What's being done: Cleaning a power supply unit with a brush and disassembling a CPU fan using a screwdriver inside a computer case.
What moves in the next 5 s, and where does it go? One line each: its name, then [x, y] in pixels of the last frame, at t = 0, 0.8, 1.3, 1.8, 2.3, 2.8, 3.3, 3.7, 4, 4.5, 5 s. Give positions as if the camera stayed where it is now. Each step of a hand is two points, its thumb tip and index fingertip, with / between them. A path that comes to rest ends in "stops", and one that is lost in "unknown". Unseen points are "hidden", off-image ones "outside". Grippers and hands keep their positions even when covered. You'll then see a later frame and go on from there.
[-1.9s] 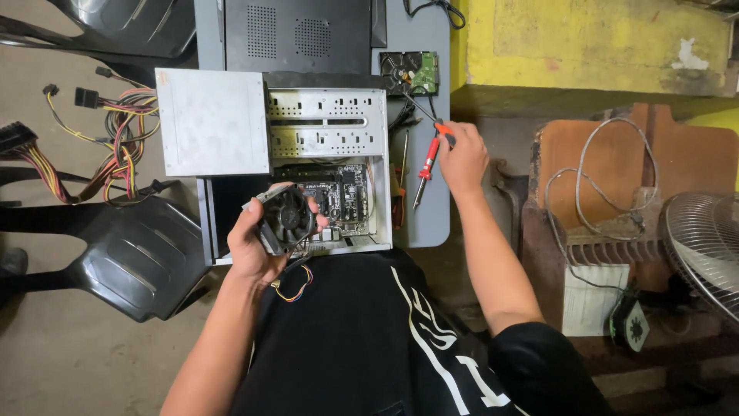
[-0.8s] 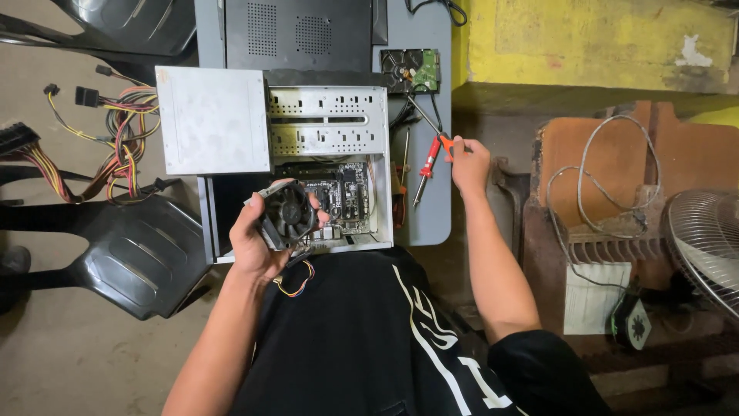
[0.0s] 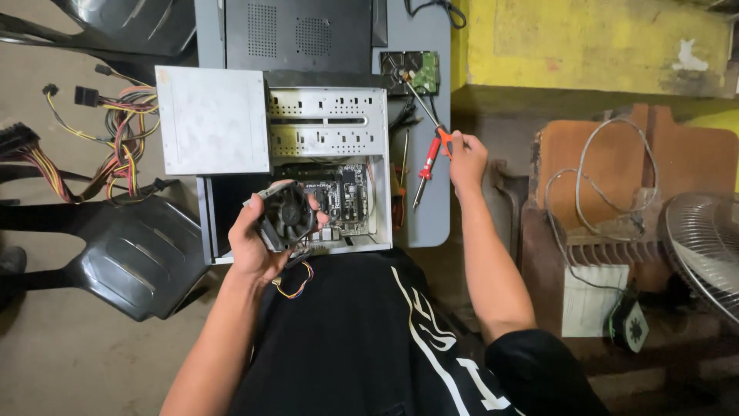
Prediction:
black CPU fan with heatsink: [285, 215] [285, 213] [282, 217] [280, 225] [273, 235] [275, 237] [274, 242] [279, 238] [279, 237] [280, 233] [258, 222]
long orange and black screwdriver: [439, 126] [435, 129] [427, 141] [420, 105] [420, 118] [420, 131] [419, 142] [425, 142] [430, 148] [435, 139] [398, 239]
left hand: [250, 196]/[296, 185] [253, 194]/[296, 183] [250, 199]/[293, 187] [243, 210]/[285, 195] [235, 223]/[275, 203] [238, 227]/[279, 206] [237, 233]/[275, 212] [243, 225]/[280, 207] [244, 226]/[280, 208] [246, 223]/[281, 206] [199, 215]/[277, 186]
right hand: [455, 133]/[449, 138] [453, 135]/[444, 143] [424, 151]/[427, 140] [421, 135]/[419, 106] [412, 116]/[414, 88] [410, 111]/[398, 80] [400, 100]/[390, 83] [407, 119]/[402, 87] [408, 116]/[399, 86] [409, 106]/[419, 69] [398, 194]/[385, 193]

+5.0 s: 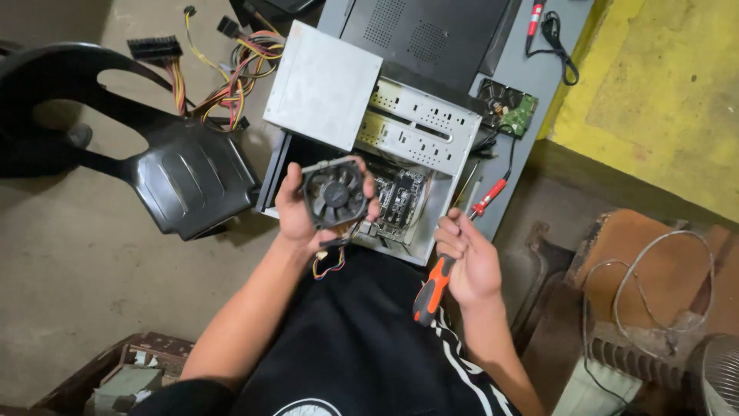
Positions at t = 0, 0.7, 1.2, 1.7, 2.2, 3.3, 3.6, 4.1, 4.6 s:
black CPU fan with heatsink: [335, 193] [319, 164] [330, 167] [333, 185] [340, 182] [336, 166] [342, 174] [346, 177] [355, 183]
long orange and black screwdriver: [445, 261] [435, 286] [432, 276] [430, 283] [439, 278] [436, 255] [445, 256] [447, 262] [460, 266]
left hand: [288, 166]/[364, 167] [288, 152]/[340, 129] [329, 184]/[352, 135] [342, 212]/[361, 161] [361, 183]/[359, 153] [347, 133]/[351, 155] [360, 149]/[350, 165] [360, 151]/[360, 171] [363, 164]/[374, 169]
right hand: [463, 219]/[451, 213] [450, 319]/[443, 285] [453, 312]/[440, 275] [470, 302]/[441, 296] [478, 299]/[462, 276] [483, 292]/[472, 255] [490, 282]/[480, 265] [473, 308]/[488, 261] [492, 299]/[507, 264]

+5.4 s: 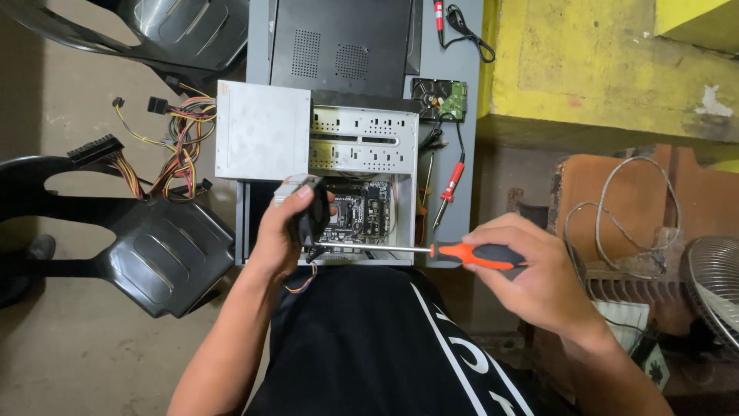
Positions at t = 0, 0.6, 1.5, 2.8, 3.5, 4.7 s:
left hand: [309, 191]/[316, 186] [310, 187]/[313, 181] [312, 187]/[314, 183] [309, 185]/[314, 177] [306, 181]/[317, 170] [311, 181]/[317, 167]
right hand: [469, 264]/[466, 243] [488, 245]/[465, 223] [461, 263]/[467, 235] [472, 272]/[461, 223] [472, 264]/[467, 233] [477, 251]/[461, 230]

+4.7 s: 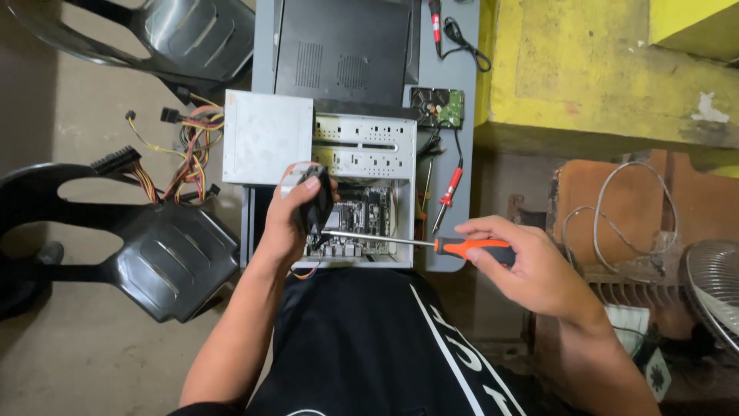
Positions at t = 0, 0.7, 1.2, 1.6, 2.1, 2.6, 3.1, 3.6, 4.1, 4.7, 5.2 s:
black CPU fan with heatsink: [312, 198] [313, 196] [311, 191] [312, 186] [311, 184] [311, 183] [308, 195] [303, 212] [300, 218] [307, 216] [309, 216]
long orange and black screwdriver: [426, 243] [429, 238] [427, 231] [438, 225] [445, 225] [451, 227] [495, 192] [474, 157] [448, 165] stops
left hand: [315, 184]/[320, 171] [321, 182]/[325, 169] [318, 171]/[320, 160] [314, 164]/[322, 152] [305, 163]/[320, 155] [302, 159]/[327, 156] [298, 169]/[316, 169] [287, 185]/[318, 188] [286, 193]/[313, 195] [295, 192]/[319, 196] [297, 192]/[319, 194]
right hand: [472, 248]/[457, 228] [459, 250]/[453, 239] [465, 236]/[448, 220] [474, 224]/[467, 222] [489, 217]/[479, 220] [490, 224]/[486, 220] [513, 207]/[530, 188] [477, 178]/[490, 166] [447, 181]/[458, 173] stops

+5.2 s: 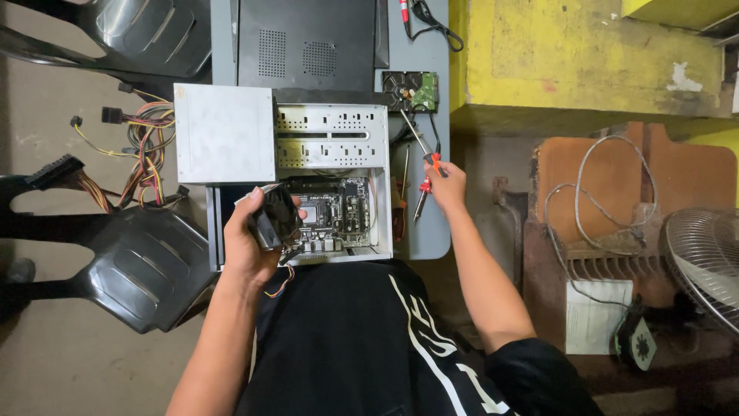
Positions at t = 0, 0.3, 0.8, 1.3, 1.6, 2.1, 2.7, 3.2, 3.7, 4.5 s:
black CPU fan with heatsink: [273, 216] [274, 216] [274, 216] [274, 213] [256, 205] [258, 207] [266, 216] [266, 220] stops
long orange and black screwdriver: [425, 151] [426, 148] [422, 143] [421, 136] [396, 188] [390, 200] [406, 208] [398, 220] [396, 236] [394, 223]
left hand: [256, 192]/[282, 192] [256, 190]/[284, 192] [256, 191]/[285, 193] [250, 188]/[285, 189] [211, 175]/[271, 168] [220, 183]/[277, 169] [277, 217]/[288, 184] [277, 208]/[296, 196] [273, 222]/[286, 196] [273, 211]/[285, 210]
right hand: [423, 168]/[431, 165] [423, 165]/[433, 161] [424, 160]/[431, 155] [425, 158]/[429, 150] [426, 200]/[421, 181] [422, 213]/[417, 197] [445, 213]/[432, 205] [430, 237]/[418, 216] [444, 242]/[418, 225] [438, 240]/[430, 211]

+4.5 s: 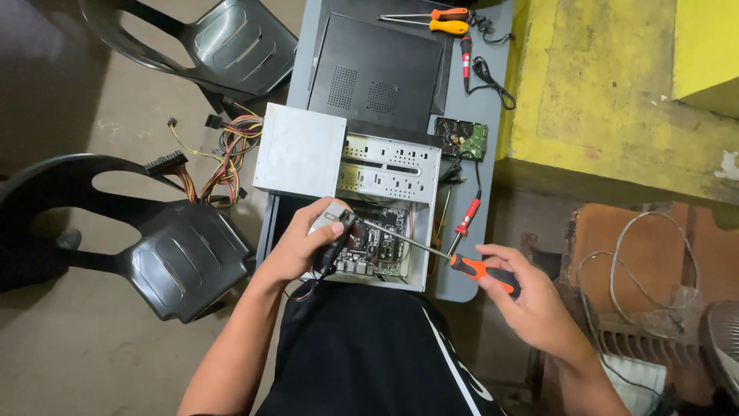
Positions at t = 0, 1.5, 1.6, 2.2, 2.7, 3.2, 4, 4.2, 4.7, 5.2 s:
left hand: [345, 224]/[351, 225] [349, 221]/[365, 215] [345, 219]/[362, 213] [347, 220]/[364, 212] [341, 217]/[361, 210] [345, 222]/[365, 215] [343, 217]/[365, 210] stops
right hand: [484, 279]/[478, 251] [503, 262]/[484, 247] [487, 275]/[493, 235] [487, 270]/[491, 234] [496, 262]/[476, 245] [502, 258]/[478, 250] [497, 267]/[481, 240] [485, 271]/[491, 232] [487, 264]/[488, 236] [483, 275]/[483, 248]

